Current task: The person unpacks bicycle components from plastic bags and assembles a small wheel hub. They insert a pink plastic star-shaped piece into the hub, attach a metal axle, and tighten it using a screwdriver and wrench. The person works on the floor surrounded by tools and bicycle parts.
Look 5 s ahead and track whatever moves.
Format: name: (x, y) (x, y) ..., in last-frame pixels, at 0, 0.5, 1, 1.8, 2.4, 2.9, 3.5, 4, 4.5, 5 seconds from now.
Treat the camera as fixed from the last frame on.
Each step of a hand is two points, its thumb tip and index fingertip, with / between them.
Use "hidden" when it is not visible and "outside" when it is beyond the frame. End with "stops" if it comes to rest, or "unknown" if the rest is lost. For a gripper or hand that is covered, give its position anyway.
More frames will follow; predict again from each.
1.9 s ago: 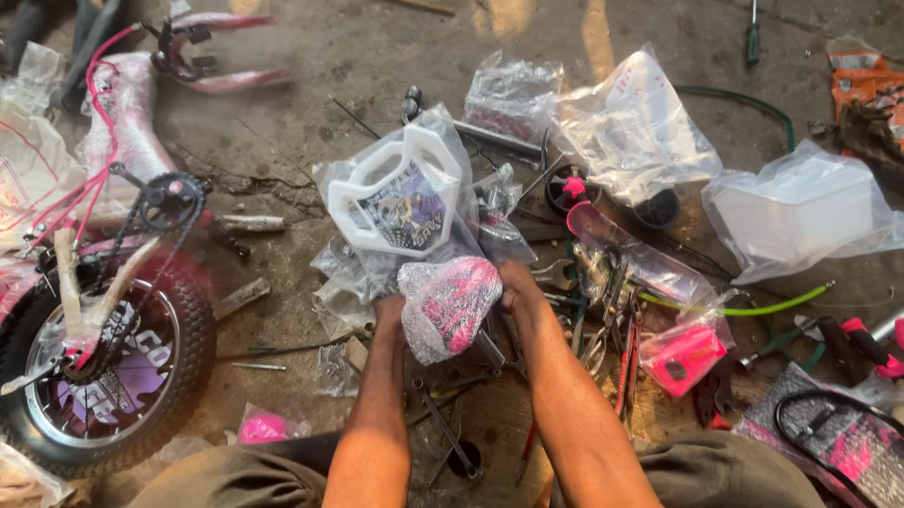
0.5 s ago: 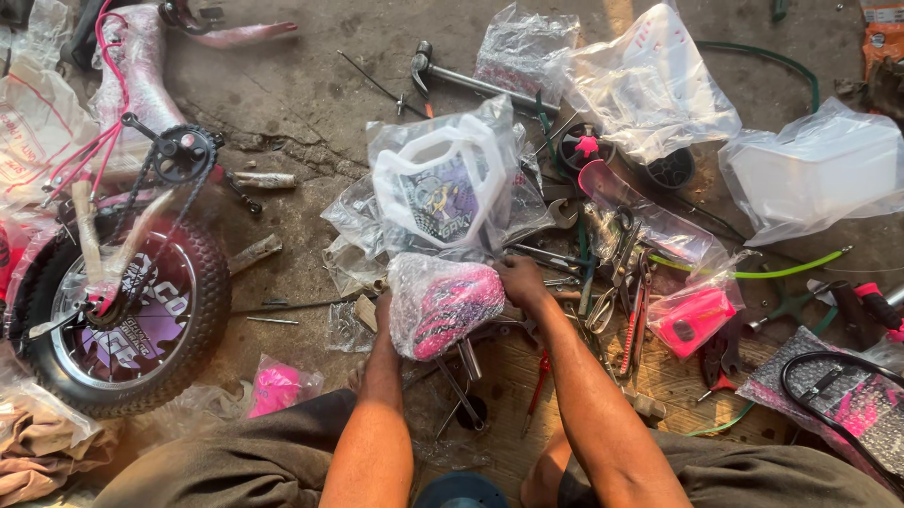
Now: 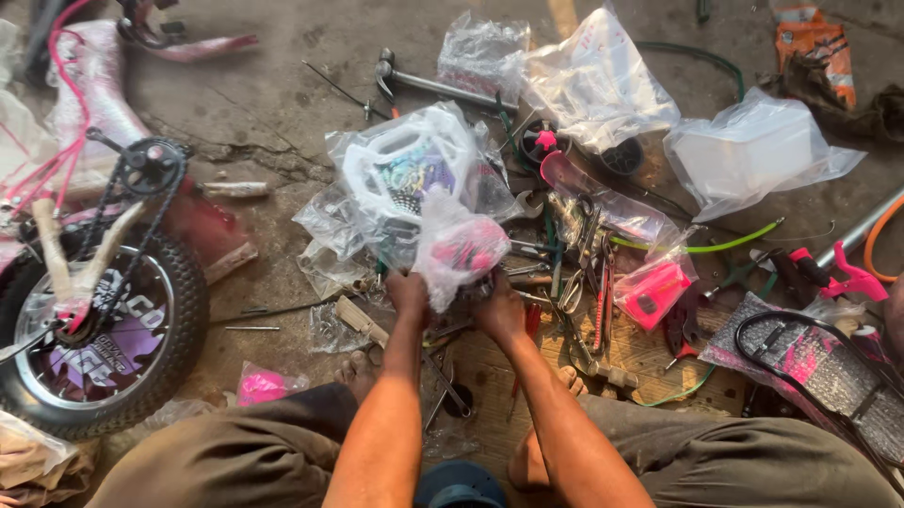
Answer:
wrapped pink bicycle saddle with white backrest: (438, 212) (505, 131) (512, 146) (508, 153) (484, 147) (534, 130) (554, 144) (531, 132) (587, 164) (700, 208)
left hand: (417, 277)/(417, 269) (471, 219)/(471, 217) (556, 250)/(537, 225) (792, 235)/(689, 248) (810, 193)/(802, 179) (667, 172)/(638, 182) (514, 234)/(555, 233) (490, 220)/(532, 203) (528, 234)/(548, 196) (655, 217)/(685, 218)
right hand: (474, 302)/(490, 273) (569, 290)/(563, 274) (584, 287)/(575, 269) (588, 290)/(582, 273) (573, 291)/(569, 275) (576, 287)/(576, 275) (539, 300)/(550, 283) (601, 303)/(608, 289) (718, 276)/(709, 260) (841, 365)/(802, 300)

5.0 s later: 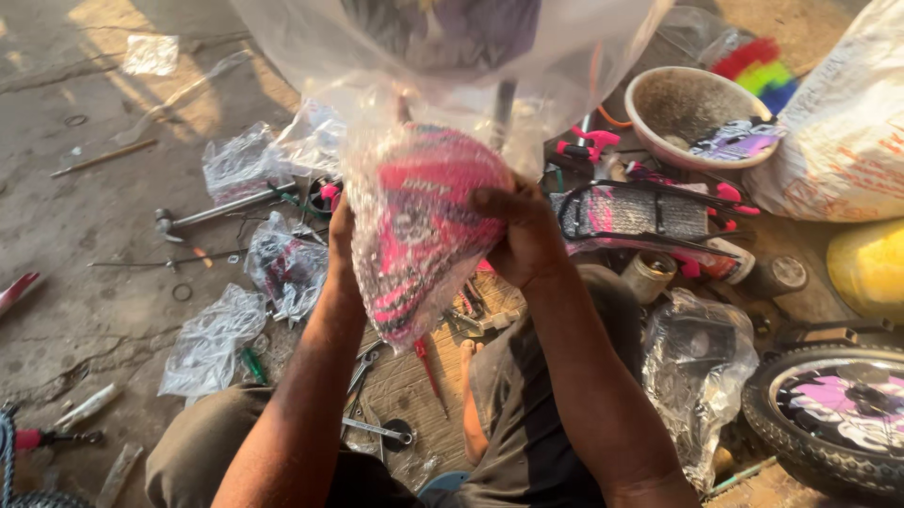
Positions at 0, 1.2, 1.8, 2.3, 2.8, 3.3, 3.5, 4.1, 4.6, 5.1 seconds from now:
wrapped pink bicycle saddle with white backrest: (431, 155) (697, 219) stops
small clear plastic hardware bag: (287, 265) (287, 265) (287, 265) (287, 265) (287, 265) (287, 265) (287, 265) (287, 265) (305, 254) (330, 272)
left hand: (354, 188)/(391, 173) (575, 170)/(551, 172) (510, 137)/(487, 133) (317, 220)/(298, 207) (266, 261)/(250, 254) (300, 296)/(294, 283) (300, 308)/(304, 293) (191, 275)/(174, 265) (152, 297)/(141, 293) (169, 297)/(157, 292)
right hand: (484, 195)/(459, 173) (692, 266)/(673, 244) (605, 153)/(584, 155) (388, 292)/(383, 273) (431, 290)/(431, 275) (406, 306)/(403, 293) (414, 311)/(408, 305) (343, 329)/(332, 304) (354, 269)/(356, 262) (394, 260)/(403, 252)

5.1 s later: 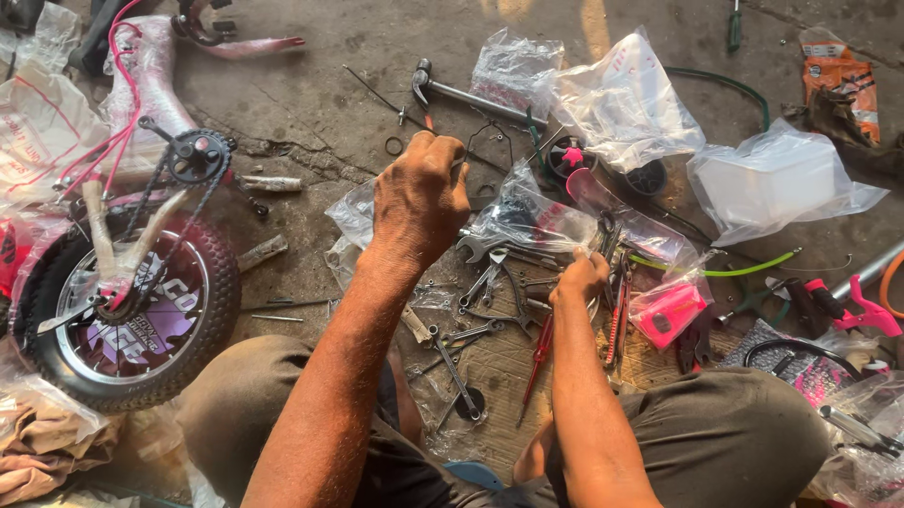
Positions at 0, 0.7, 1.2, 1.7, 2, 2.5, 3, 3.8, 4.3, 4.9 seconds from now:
small clear plastic hardware bag: (530, 219) (597, 187) (645, 228) (622, 235) (615, 264) (590, 245) (563, 194) (527, 219) (532, 227) (517, 213)
large metal scissors: hidden hidden hidden hidden hidden hidden (608, 258) (610, 248) (691, 192) (629, 270)
left hand: (465, 169)/(459, 156) (520, 239)/(495, 180) (566, 237)/(586, 239) (589, 271)/(564, 207) (560, 232)/(554, 246) (554, 209)/(542, 207) (536, 183)/(519, 187) (522, 180)/(505, 187) (534, 188)/(516, 195) (519, 187)/(507, 191)
right hand: (576, 248)/(587, 248) (641, 172)/(618, 167) (718, 203)/(681, 175) (637, 236)/(633, 226) (657, 237)/(646, 230) (638, 257)/(644, 251) (591, 287)/(610, 283) (623, 267)/(630, 265) (653, 235)/(713, 196) (614, 311)/(607, 276)

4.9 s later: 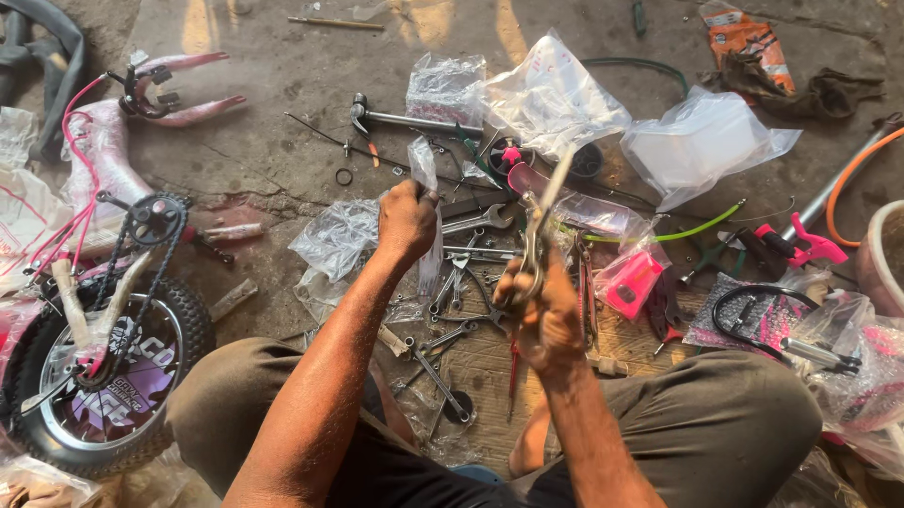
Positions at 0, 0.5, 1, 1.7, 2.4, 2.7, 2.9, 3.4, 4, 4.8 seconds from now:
small clear plastic hardware bag: (428, 212) (431, 185) (503, 239) (461, 252) (465, 260) (475, 275) (470, 275) (481, 277) (472, 235) (411, 188)
large metal scissors: (537, 240) (460, 254) (550, 218) (583, 225) stops
black metal brackets with bolts: hidden hidden hidden hidden hidden (470, 286) (467, 278) (458, 320) stops
left hand: (434, 192)/(427, 198) (439, 203)/(434, 209) (474, 249)/(469, 253) (385, 197)/(384, 182) (414, 217)/(413, 205) (442, 269)/(452, 249) (438, 290)/(440, 279) (456, 248)/(457, 250) (437, 205)/(433, 204) (419, 286)/(414, 282)
right hand: (529, 277)/(523, 250) (494, 275)/(428, 278) (555, 231)/(535, 225) (492, 230)/(498, 219) (494, 251)/(492, 247) (481, 271)/(473, 263) (490, 261)/(488, 252) (525, 247)/(529, 240) (554, 213)/(558, 206) (505, 264)/(505, 259)

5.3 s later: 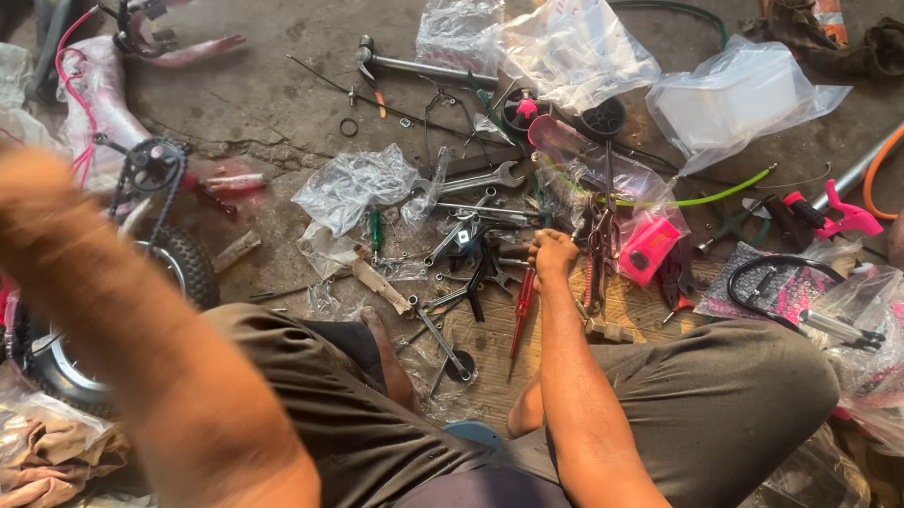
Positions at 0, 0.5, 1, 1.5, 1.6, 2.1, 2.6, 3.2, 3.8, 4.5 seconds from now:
small clear plastic hardware bag: (277, 216) (46, 320) stops
small black training wheel: (524, 110) (524, 110) (504, 128) (478, 133) (481, 132) (422, 182) (367, 230) stops
small black training wheel: (602, 116) (602, 116) (582, 82) (573, 120) (561, 149) (566, 234) (459, 203) (489, 165) (504, 155) (526, 175)
pink star-shaped hub cap: hidden hidden hidden hidden hidden hidden hidden hidden (490, 209) (504, 232)
pink star-shaped hub cap: (527, 106) (527, 106) (506, 126) (469, 133) (461, 141) (416, 182) (367, 228) stops
left hand: (113, 55)/(129, 56) (475, 152)/(469, 150) (505, 167)/(507, 154) (485, 154)/(481, 148) (482, 141)/(479, 139) (473, 146)/(496, 166) (456, 180)/(480, 186) (475, 218)/(466, 177) (445, 175)/(482, 162) (488, 192)/(510, 181)
right hand: (540, 233)/(540, 232) (560, 182)/(564, 184) (567, 158)/(572, 150) (551, 207)/(558, 201) (534, 221)/(540, 213) (535, 176)/(523, 170) (535, 207)/(516, 197) (526, 233)/(535, 187) (508, 247)/(517, 209) (507, 252)/(508, 206)

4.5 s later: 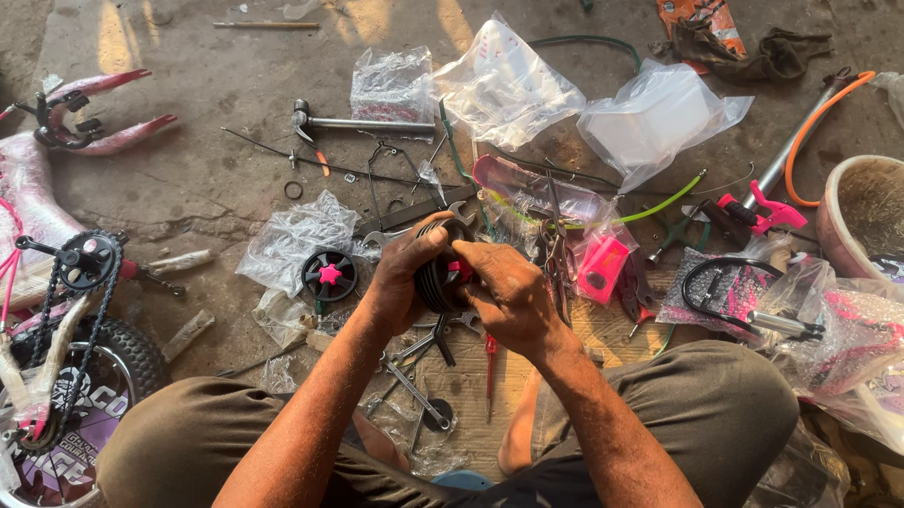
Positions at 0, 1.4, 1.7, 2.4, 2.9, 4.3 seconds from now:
small black training wheel: (329, 275) (329, 275) (329, 275) (329, 275) (329, 275) (350, 217)
small black training wheel: (444, 265) (361, 213) (376, 218) (394, 232) (399, 276) (358, 331)
pink star-shaped hub cap: (459, 268) (381, 210) (394, 217) (421, 226) hidden (377, 283)
pink star-shaped hub cap: (329, 274) (329, 274) (329, 274) (329, 274) (329, 274) (352, 213)
red screwdriver: (490, 364) (487, 231) (478, 250) (479, 250) (504, 273) (466, 254)
left hand: (437, 233)/(458, 217) (365, 194)/(356, 172) (382, 202)/(368, 177) (391, 204)/(400, 196) (407, 275)/(392, 255) (333, 210)/(333, 208)
right hand: (465, 286)/(458, 243) (498, 262)/(483, 231) (474, 281)/(471, 235) (483, 262)/(473, 237) (494, 281)/(505, 273) (453, 256)/(453, 246)

